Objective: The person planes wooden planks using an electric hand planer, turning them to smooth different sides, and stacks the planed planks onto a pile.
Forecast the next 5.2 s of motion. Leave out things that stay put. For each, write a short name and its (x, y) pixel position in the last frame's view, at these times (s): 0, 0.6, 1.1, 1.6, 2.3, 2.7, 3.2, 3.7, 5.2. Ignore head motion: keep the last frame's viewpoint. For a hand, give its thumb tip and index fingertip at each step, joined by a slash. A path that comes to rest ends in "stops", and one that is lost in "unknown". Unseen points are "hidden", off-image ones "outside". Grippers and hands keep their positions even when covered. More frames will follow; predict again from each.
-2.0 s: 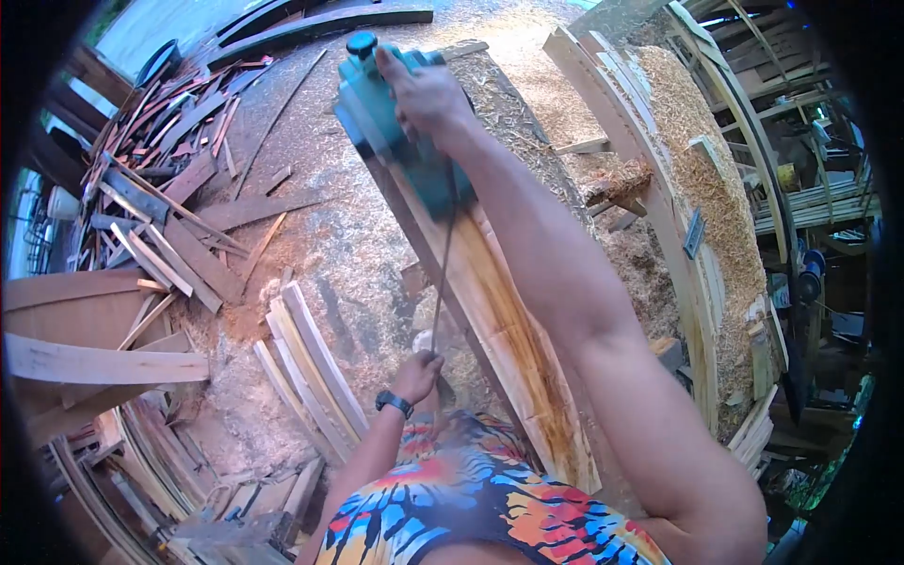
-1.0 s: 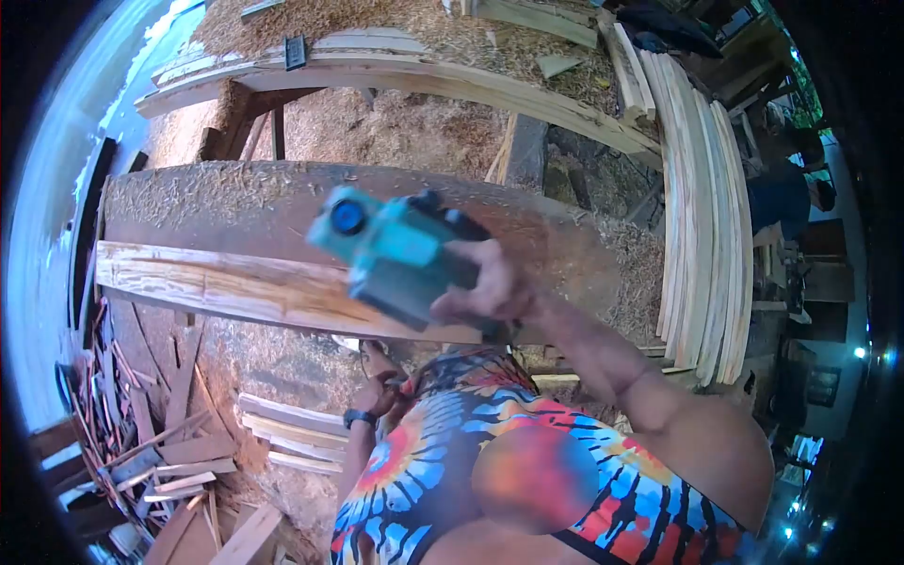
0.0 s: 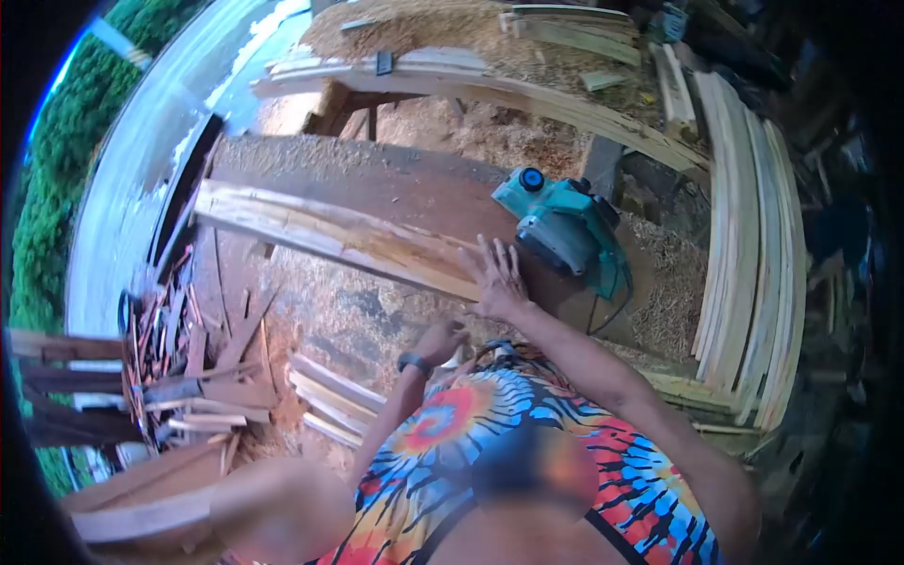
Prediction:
wooden plank with dark orange streak: (339, 237) (425, 301) (654, 254) (726, 298) (732, 227) stops
pale wooden plank with a knot near one end: (785, 275) (785, 275) (785, 275) (785, 275) (785, 275) (788, 272) (784, 323) (774, 301) (312, 227)
left hand: (463, 332)/(458, 328) (326, 264)/(339, 254) (662, 317)/(666, 313) (728, 349)/(727, 349) (720, 315)/(721, 331) (708, 303)/(712, 313) (760, 330)/(756, 340) (771, 335)/(769, 333) (409, 268)/(392, 282)
right hand: (469, 303)/(461, 250) (558, 416)/(580, 370) (572, 493)/(627, 484) (619, 510)/(660, 491) (764, 364)/(792, 363) (763, 386)/(787, 374) (713, 441)/(738, 428) (688, 483)/(725, 474) (466, 305)/(453, 255)

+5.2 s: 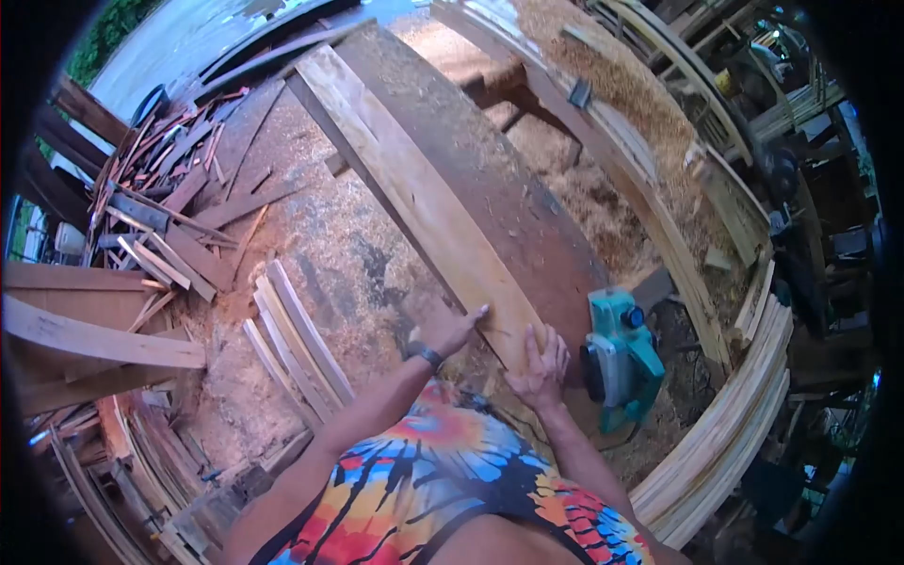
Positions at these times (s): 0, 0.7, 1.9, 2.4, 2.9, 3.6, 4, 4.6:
teal electric hand planer: (621, 356) (617, 360) (500, 307) (377, 147) (368, 136) (544, 370) (486, 273) (348, 108)
pale wooden plank with a knot near one end: (431, 205) (461, 260) (371, 131) stops
left hand: (478, 302)/(447, 297) (479, 280)/(436, 278) (525, 433)/(528, 416) (433, 352)/(437, 351) (376, 328)/(379, 347) (446, 390)/(438, 388) (418, 357)/(414, 357) (368, 285)/(369, 293)
right hand: (507, 371)/(531, 327) (657, 384)/(636, 374) (536, 339)/(522, 344) (364, 103)/(374, 137) (347, 83)/(353, 109) (588, 419)/(570, 415) (515, 294)/(511, 310) (326, 66)/(339, 93)

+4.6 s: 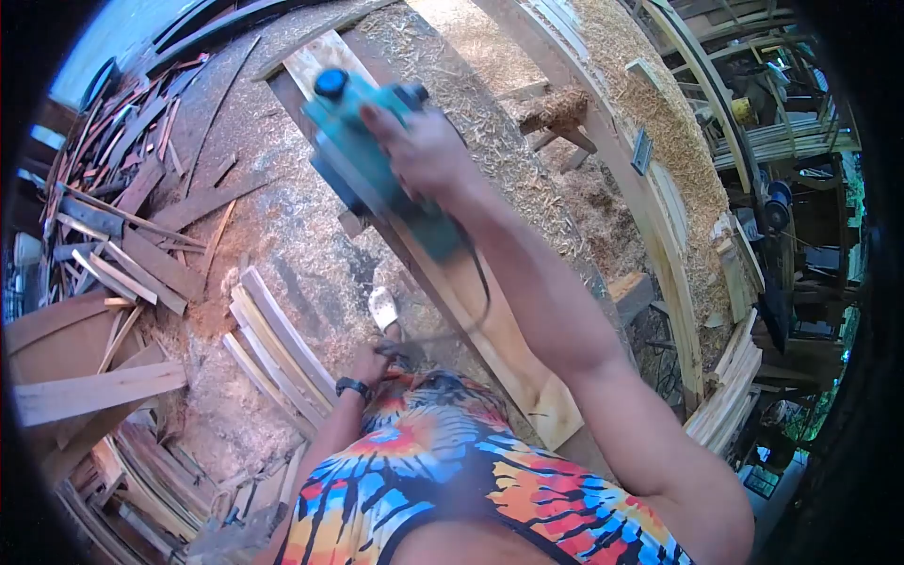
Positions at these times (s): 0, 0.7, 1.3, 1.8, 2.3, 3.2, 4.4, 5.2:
teal electric hand planer: (379, 155) (523, 353) (503, 326) (352, 114) (329, 84) (317, 56) (360, 110) (510, 323)
left hand: (392, 350)/(391, 354) (409, 390)/(406, 393) (409, 364)/(406, 370) (369, 325)/(383, 338) (351, 327)/(361, 335) (347, 308)/(355, 322) (362, 311)/(356, 324) unknown
right hand: (368, 114)/(380, 152) (555, 391)/(536, 378) (537, 373)/(529, 363) (346, 78)/(363, 116) (316, 35)/(326, 69) (300, 17)/(319, 60) (368, 105)/(385, 139) unknown

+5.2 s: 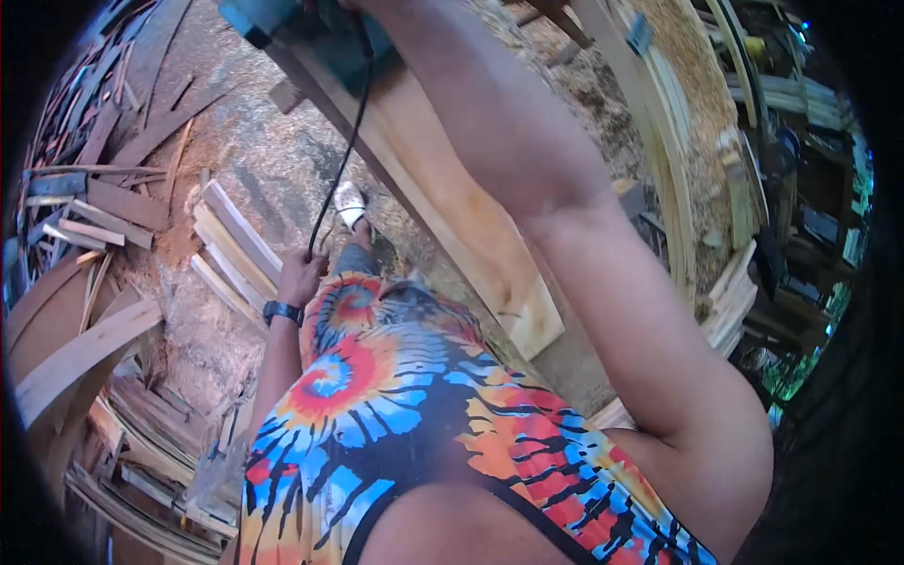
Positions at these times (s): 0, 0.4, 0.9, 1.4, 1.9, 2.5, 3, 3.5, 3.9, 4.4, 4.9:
teal electric hand planer: (432, 167) (487, 251) (533, 354) (492, 292) (396, 142) outside outside (535, 241) (598, 320) (605, 325) (605, 328)
pale wooden plank with a knot near one end: (431, 184) (431, 184) (431, 184) (431, 184) (431, 184) (431, 184) (431, 184) (431, 184) (431, 184) (431, 184) (458, 224)

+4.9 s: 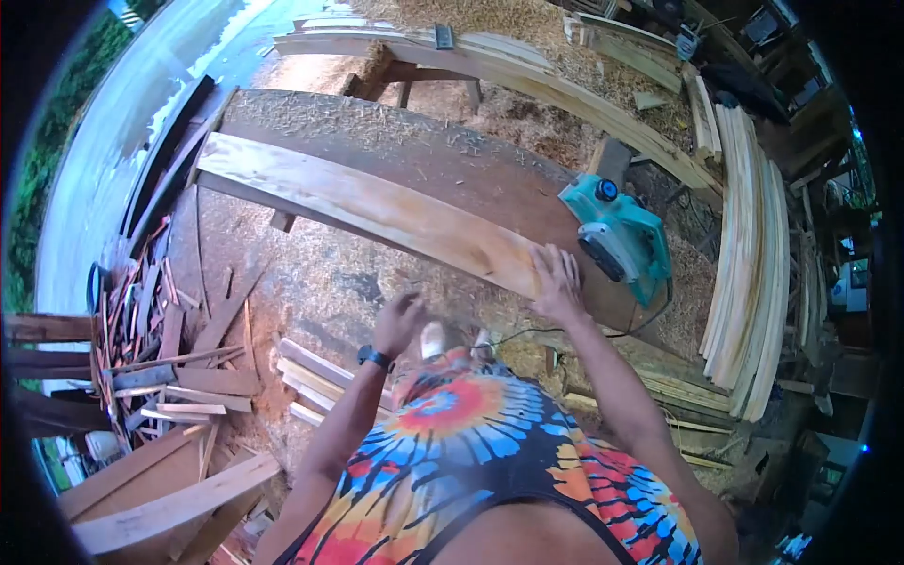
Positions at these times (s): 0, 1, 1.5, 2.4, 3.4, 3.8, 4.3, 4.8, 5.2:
pale wooden plank with a knot near one end: (379, 209) (718, 289) (764, 332) (780, 320) (776, 290) (767, 263) (745, 252) stops
pale wooden plank with reddish grain: (771, 290) (771, 290) (771, 290) (771, 290) (771, 290) (771, 290) (777, 287) (773, 291) (774, 344)
left hand: (417, 300)/(416, 293) (711, 331)/(708, 326) (743, 359)/(739, 362) (761, 323)/(752, 344) (764, 297)/(760, 301) (752, 282)/(743, 267) (734, 294)/(729, 279) (733, 285)/(728, 287) (765, 368)/(757, 370)
right hand: (524, 308)/(532, 250) (581, 475)/(626, 466) (656, 495)/(690, 480) (714, 453)/(716, 431) (733, 414)/(760, 395) (740, 371)/(764, 353) (753, 384)/(772, 380) (744, 397)/(767, 382) (723, 446)/(747, 433)

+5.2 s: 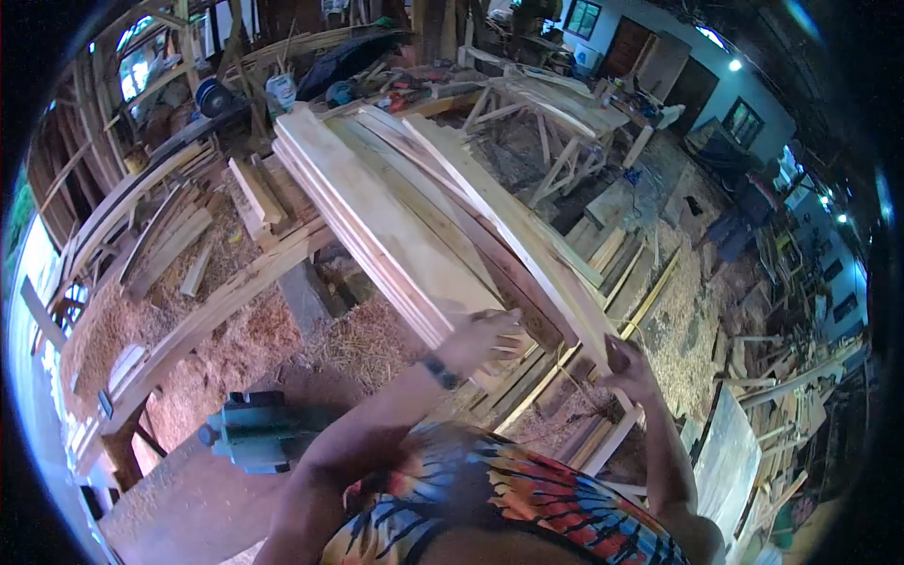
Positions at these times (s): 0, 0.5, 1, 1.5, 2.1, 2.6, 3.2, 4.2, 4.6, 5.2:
teal electric hand planer: (261, 432) (261, 432) (261, 432) (261, 432) (261, 432) (261, 432) (255, 444) (227, 527) (194, 549) outside
pale wooden plank with reddish grain: (523, 237) (551, 316) (304, 290) (244, 493) (220, 537) (226, 520) (208, 530) stops
left hand: (511, 314)/(515, 319) (552, 314)/(555, 312) (244, 337)/(288, 299) (196, 507)/(186, 498) (267, 555)/(271, 545) (252, 541)/(263, 542) (364, 499)/(341, 493) (343, 525)/(348, 527) (321, 547)/(325, 547) outside
right hand: (598, 386)/(611, 337) (585, 516)/(632, 472) (576, 478)/(558, 429) (436, 512)/(353, 463) (284, 551)/(246, 537) (239, 534)/(204, 518) (225, 436)/(248, 442) (207, 537)/(234, 526) (172, 560)/(194, 549) unknown

